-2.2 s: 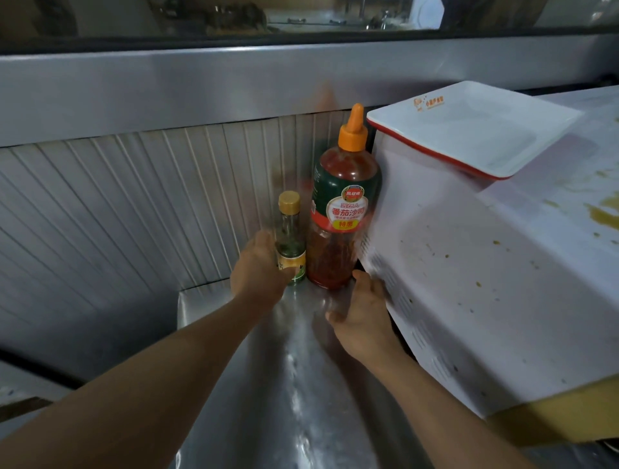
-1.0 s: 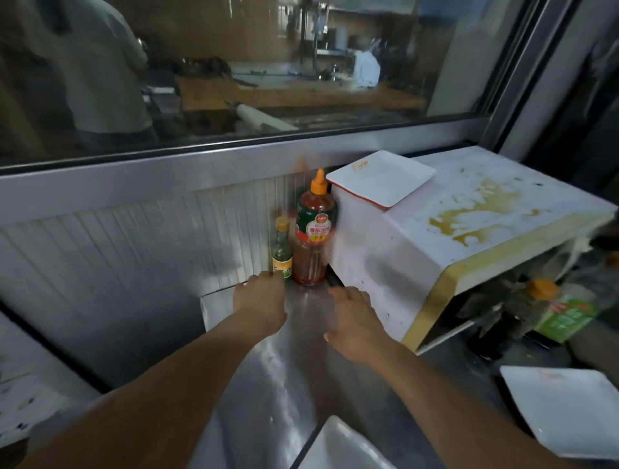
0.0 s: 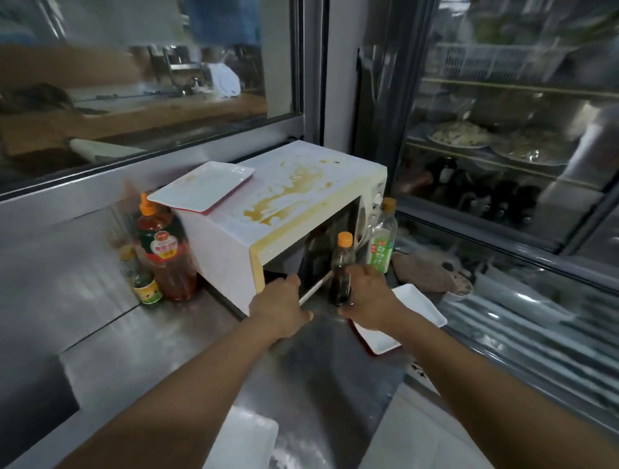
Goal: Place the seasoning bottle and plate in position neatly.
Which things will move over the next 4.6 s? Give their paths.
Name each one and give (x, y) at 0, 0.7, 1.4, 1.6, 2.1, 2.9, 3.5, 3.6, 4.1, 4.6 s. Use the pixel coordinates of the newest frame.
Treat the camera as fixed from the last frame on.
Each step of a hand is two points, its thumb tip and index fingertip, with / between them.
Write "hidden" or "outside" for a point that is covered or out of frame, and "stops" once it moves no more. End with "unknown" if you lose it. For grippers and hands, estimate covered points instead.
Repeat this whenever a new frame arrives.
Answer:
dark sauce bottle with orange cap and red label: (341, 269) (345, 265) (341, 267) (340, 266) (328, 270) (165, 330) (5, 359) (1, 354) (25, 340) (36, 336)
clear sauce bottle with gold cap and green label: (382, 239) (382, 239) (381, 235) (382, 233) (376, 229) (252, 264) (95, 304) (82, 303) (83, 294) (91, 293)
left hand: (312, 311)/(297, 280) (365, 272)/(334, 259) (351, 265)/(332, 258) (351, 267)/(329, 257) (343, 270)/(313, 253) (189, 324)/(135, 315) (16, 361)/outside (9, 358)/outside (36, 339)/(0, 328) (47, 338)/(15, 327)
right hand: (334, 310)/(343, 274) (396, 262)/(401, 238) (378, 241)/(386, 225) (377, 238)/(386, 225) (369, 234)/(381, 219) (239, 264)/(247, 233) (91, 305)/(109, 275) (88, 305)/(96, 279) (89, 297)/(97, 274) (100, 300)/(106, 271)

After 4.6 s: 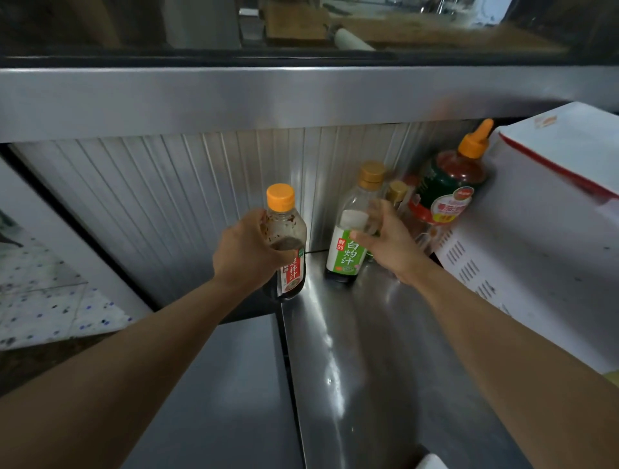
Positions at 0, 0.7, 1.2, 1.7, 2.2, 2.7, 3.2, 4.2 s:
dark sauce bottle with orange cap and red label: (284, 242) (279, 236) (288, 233) (311, 227) (321, 229) (317, 226) (317, 224) (319, 231)
clear sauce bottle with gold cap and green label: (354, 225) (358, 217) (359, 206) (359, 215) stops
left hand: (298, 254)/(275, 223) (292, 246)/(272, 215) (298, 244)/(282, 215) (319, 239)/(306, 210) (324, 242)/(301, 212) (312, 266)/(292, 251) (311, 261)/(292, 248) (386, 355)/(371, 299)
right hand: (349, 234)/(363, 200) (327, 261)/(366, 255) (332, 256)/(367, 244) (345, 275)/(373, 257) (352, 288)/(374, 260) (354, 294)/(378, 262) (353, 295)/(375, 263) (439, 364)/(472, 300)

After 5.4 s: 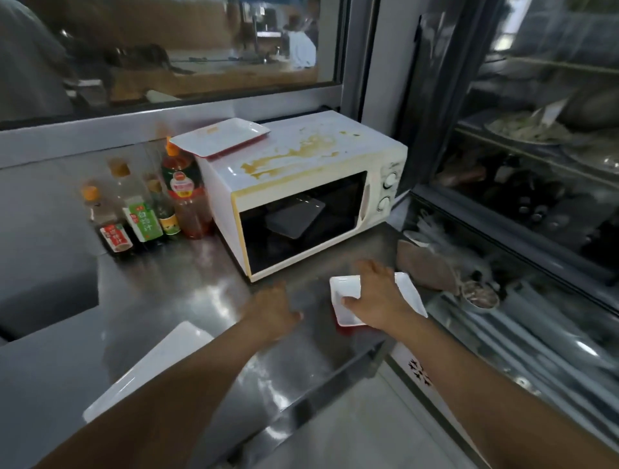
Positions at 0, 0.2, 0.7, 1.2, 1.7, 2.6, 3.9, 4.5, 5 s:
white rectangular plate with red underside: (375, 298) (375, 298) (372, 300) (367, 309) (324, 305) (175, 375) (184, 371) stops
white rectangular plate with red underside: (220, 136) (220, 136) (220, 136) (220, 136) (220, 136) (220, 136) (220, 136) (224, 139) (220, 155)
left hand: (301, 309)/(282, 287) (327, 302)/(311, 277) (337, 305)/(323, 295) (332, 307)/(326, 303) (289, 319)/(284, 313) (101, 447)/(101, 445) (116, 302)/(100, 299) (193, 153)/(192, 170) (192, 149)/(189, 159)
right hand: (342, 294)/(353, 260) (374, 298)/(389, 269) (397, 300)/(415, 289) (405, 301)/(415, 292) (377, 298)/(376, 278) (217, 332)/(210, 323) (187, 251)/(189, 221) (259, 125)/(261, 113) (261, 128)/(257, 125)

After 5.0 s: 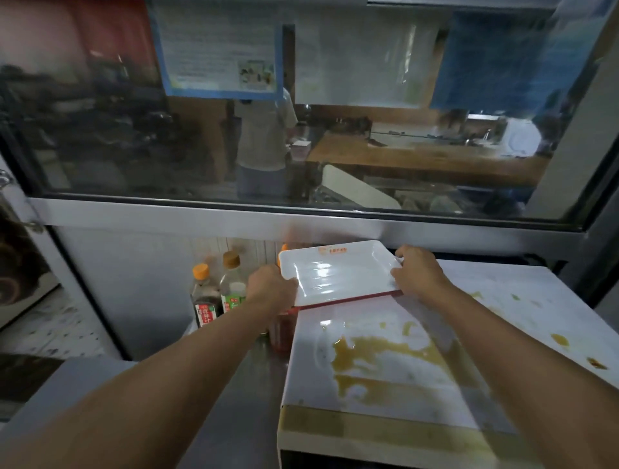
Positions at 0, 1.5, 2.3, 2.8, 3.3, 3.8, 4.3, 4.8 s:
white rectangular plate with red underside: outside outside outside outside outside outside (195, 438) (211, 407)
white rectangular plate with red underside: outside outside outside outside outside outside outside (166, 408)
white rectangular plate with red underside: (340, 273) outside outside outside outside outside (155, 409) (188, 368)
left hand: (293, 277)/(287, 284) outside outside outside outside outside (74, 416)/(70, 429) (134, 365)/(134, 367)
right hand: (402, 270)/(400, 262) outside outside outside outside outside (203, 432)/(209, 429) (226, 386)/(236, 382)

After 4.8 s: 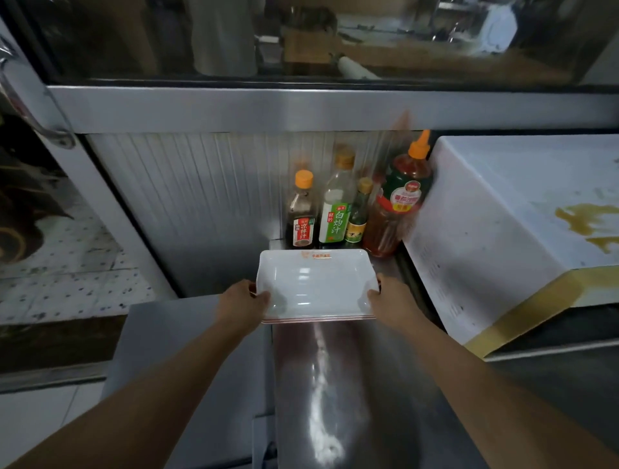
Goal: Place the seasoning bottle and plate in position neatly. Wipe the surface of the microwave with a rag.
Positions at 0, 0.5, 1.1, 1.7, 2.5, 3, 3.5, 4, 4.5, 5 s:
white rectangular plate with red underside: (317, 318) (319, 302) (319, 302) stops
white rectangular plate with red underside: (317, 321) (318, 308) (318, 306) (316, 304) stops
left hand: (264, 289)/(258, 293) (273, 281)/(265, 282) (273, 281)/(266, 282) (272, 282)/(265, 279) (336, 370)/(329, 326) outside/(486, 398) outside outside outside outside
right hand: (373, 289)/(373, 285) (365, 278)/(366, 272) (363, 276)/(365, 271) (353, 285)/(364, 270) (421, 387)/(432, 327) outside outside outside outside outside

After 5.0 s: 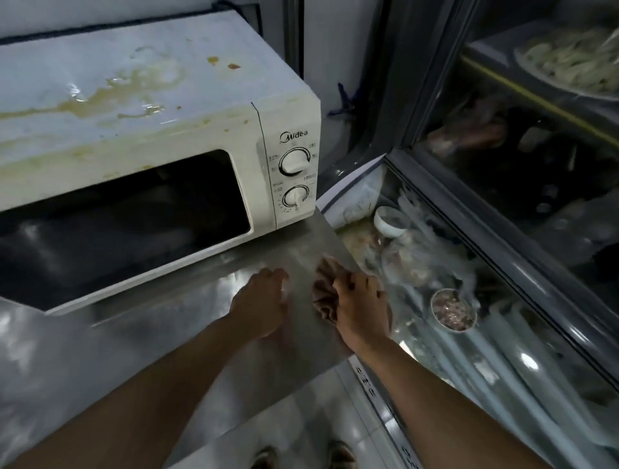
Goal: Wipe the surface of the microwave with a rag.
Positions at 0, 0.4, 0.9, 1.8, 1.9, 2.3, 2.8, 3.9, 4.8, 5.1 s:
brown rag: (343, 295) (348, 296) (329, 159) (244, 92) (203, 101) (268, 88) (225, 49) (144, 45) (169, 82) (123, 135)
left hand: (287, 294)/(288, 272) (288, 289)/(278, 255) (275, 208)/(257, 169) (141, 133)/(129, 108) (141, 137)/(128, 110) (134, 101)/(120, 87) (172, 87)/(165, 73) (33, 71)/(45, 63) (4, 132)/(14, 125) outside
right hand: (340, 304)/(339, 283) (349, 279)/(345, 266) (331, 134)/(324, 118) (193, 94)/(195, 78) (156, 113)/(154, 88) (236, 78)/(227, 71) (199, 50)/(187, 51) (109, 40)/(88, 26) (127, 76)/(106, 66) (74, 137)/(28, 115)

